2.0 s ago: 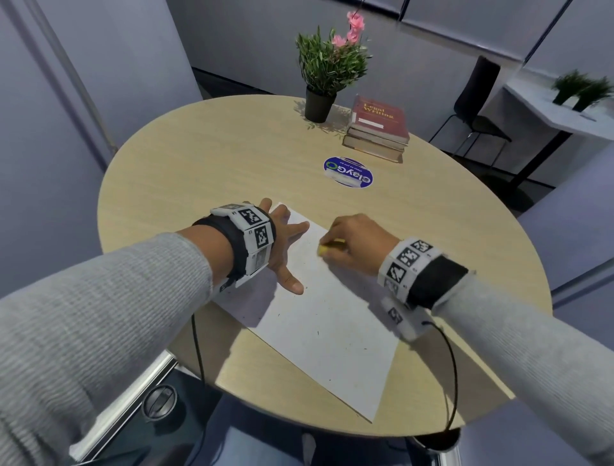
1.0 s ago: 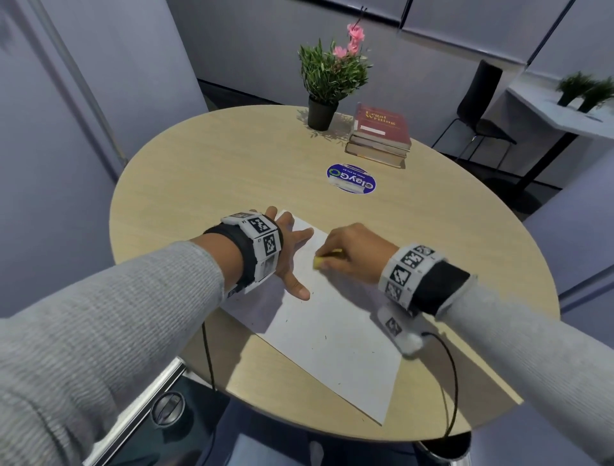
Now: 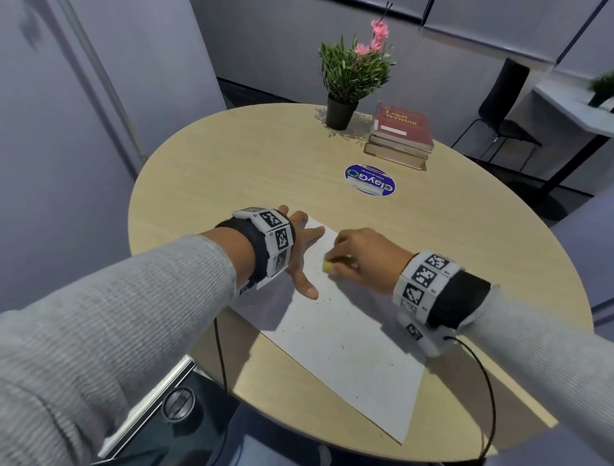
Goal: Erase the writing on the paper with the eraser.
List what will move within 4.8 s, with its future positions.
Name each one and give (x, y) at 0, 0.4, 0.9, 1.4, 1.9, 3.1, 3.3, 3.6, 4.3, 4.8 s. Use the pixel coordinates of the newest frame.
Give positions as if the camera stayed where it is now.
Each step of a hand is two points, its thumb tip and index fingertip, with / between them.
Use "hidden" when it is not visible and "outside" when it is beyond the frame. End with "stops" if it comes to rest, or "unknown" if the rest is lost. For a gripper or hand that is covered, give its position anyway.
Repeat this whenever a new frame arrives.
yellow eraser: (328, 266) (324, 274) (325, 264) (337, 246) (320, 266) (306, 268) (328, 239) (329, 240) (309, 265) (320, 236)
left hand: (314, 295)/(321, 225) (315, 296)/(321, 226) (314, 297)/(322, 227) (303, 286)/(313, 224) (304, 289)/(312, 225) (301, 290)/(310, 227) (307, 292)/(311, 226) (306, 282)/(305, 218) stops
right hand: (329, 267)/(325, 266) (325, 275)/(320, 273) (327, 265)/(320, 261) (339, 245)/(334, 241) (321, 266)/(317, 261) (308, 267)/(305, 265) (328, 236)/(327, 235) (329, 239)/(327, 234) (312, 266)/(305, 258) (322, 238)/(316, 233)

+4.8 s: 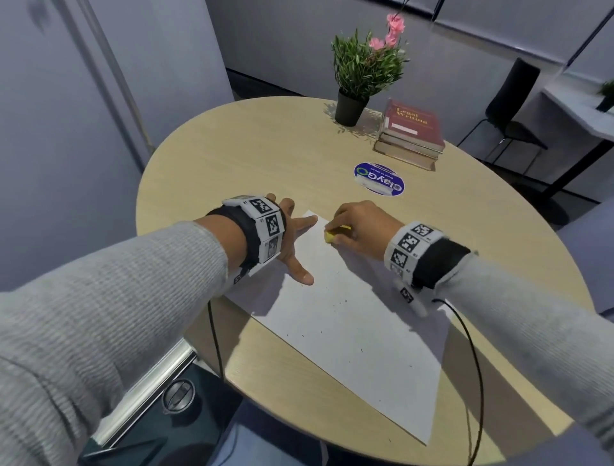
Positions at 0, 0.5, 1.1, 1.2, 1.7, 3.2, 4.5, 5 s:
yellow eraser: (330, 235) (315, 263) (329, 244) (313, 272) (332, 252) (320, 248) (317, 248) (303, 273)
left hand: (316, 284)/(315, 216) (311, 282)/(314, 215) (301, 285)/(308, 218) (302, 286)/(307, 217) (302, 285)/(309, 216) (301, 286)/(310, 217) (287, 283)/(305, 216) (287, 285)/(305, 217)
right hand: (332, 238)/(325, 232) (317, 263)/(306, 259) (332, 246)/(322, 242) (317, 270)/(307, 265) (333, 254)/(324, 246) (322, 249)/(316, 243) (315, 248)/(316, 246) (305, 273)/(300, 269)

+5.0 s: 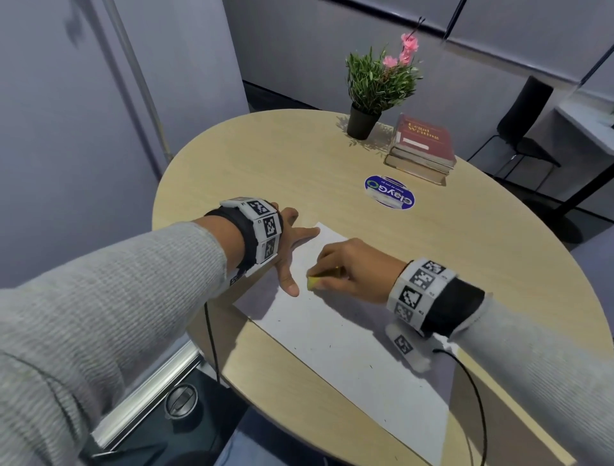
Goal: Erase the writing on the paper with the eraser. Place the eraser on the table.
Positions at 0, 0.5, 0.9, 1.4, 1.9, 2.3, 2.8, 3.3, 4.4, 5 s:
yellow eraser: (313, 282) (332, 257) (326, 252) (320, 257) (309, 270) (316, 259) (320, 250) (305, 264) (515, 297) (568, 351)
white sheet of paper: (353, 331) (353, 331) (353, 331) (353, 331) (353, 331) (353, 331) (353, 331) (353, 331) (353, 331) (381, 339)
left hand: (296, 294)/(316, 227) (297, 294)/(317, 226) (296, 292)/(317, 225) (297, 290)/(315, 224) (295, 292)/(316, 222) (299, 295)/(319, 221) (300, 298)/(321, 224) (300, 299)/(323, 225) (317, 276)/(305, 223) (374, 328)/(343, 288)
right hand: (314, 282)/(309, 278) (328, 258)/(325, 255) (324, 253)/(321, 250) (321, 255)/(317, 254) (311, 270)/(305, 268) (315, 259)/(310, 255) (322, 247)/(316, 245) (310, 262)/(303, 258) (522, 299)/(497, 280) (572, 357)/(559, 336)

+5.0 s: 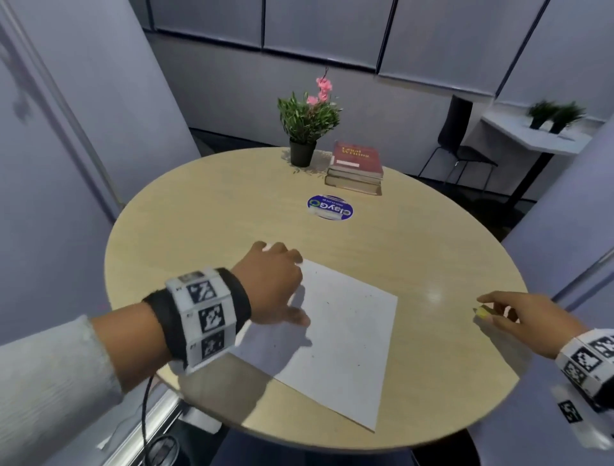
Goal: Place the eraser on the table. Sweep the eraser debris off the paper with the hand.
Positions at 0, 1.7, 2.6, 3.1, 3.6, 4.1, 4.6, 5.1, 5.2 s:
yellow eraser: (484, 313) hidden (453, 273) stops
left hand: (307, 320)/(281, 293) (274, 461)/(285, 431) unknown
right hand: (486, 318)/(477, 303) (449, 357)/(446, 318) (436, 279)/(438, 241) outside/(232, 354) outside/(213, 358) outside/(239, 356) outside/(305, 365) (380, 387)/(392, 315) (294, 409)/(313, 317)

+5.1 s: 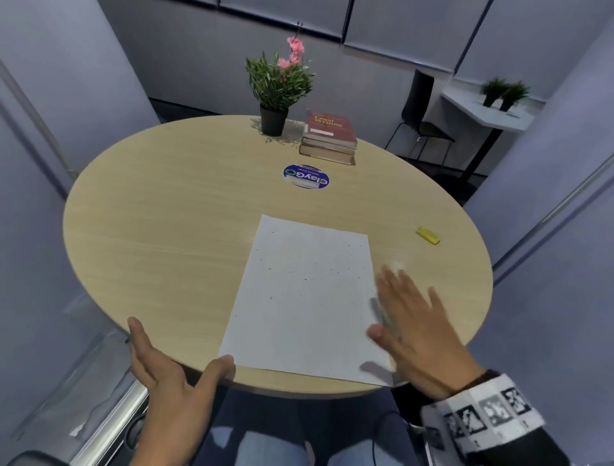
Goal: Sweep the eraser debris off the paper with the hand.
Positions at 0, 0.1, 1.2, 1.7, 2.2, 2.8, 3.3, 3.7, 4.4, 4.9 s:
white sheet of paper: (309, 293) (308, 290) (295, 299) stops
right hand: (377, 331)/(380, 270) (303, 355)/(309, 274) (357, 305)/(379, 272) (324, 344)/(329, 297) (243, 332)/(251, 263) (302, 285)/(338, 255) (281, 298)/(302, 258) (163, 335)/(179, 273) (191, 329)/(192, 274) (201, 281)/(235, 233)

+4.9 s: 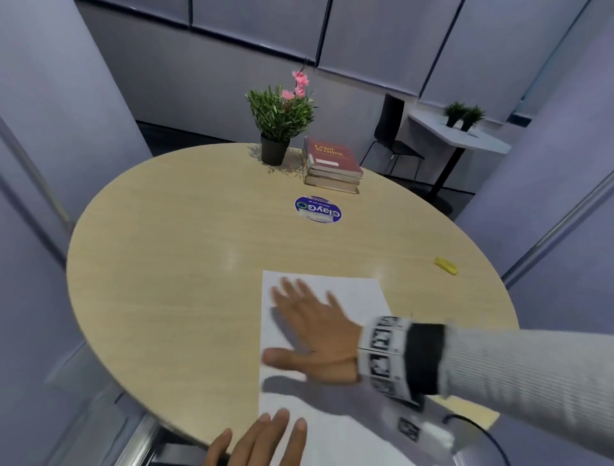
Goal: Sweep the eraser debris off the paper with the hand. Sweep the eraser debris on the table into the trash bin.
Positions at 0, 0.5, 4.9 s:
left hand: (266, 410)/(305, 417) (323, 454)/(317, 427) unknown
right hand: (262, 355)/(277, 287) (335, 293)/(370, 270) unknown

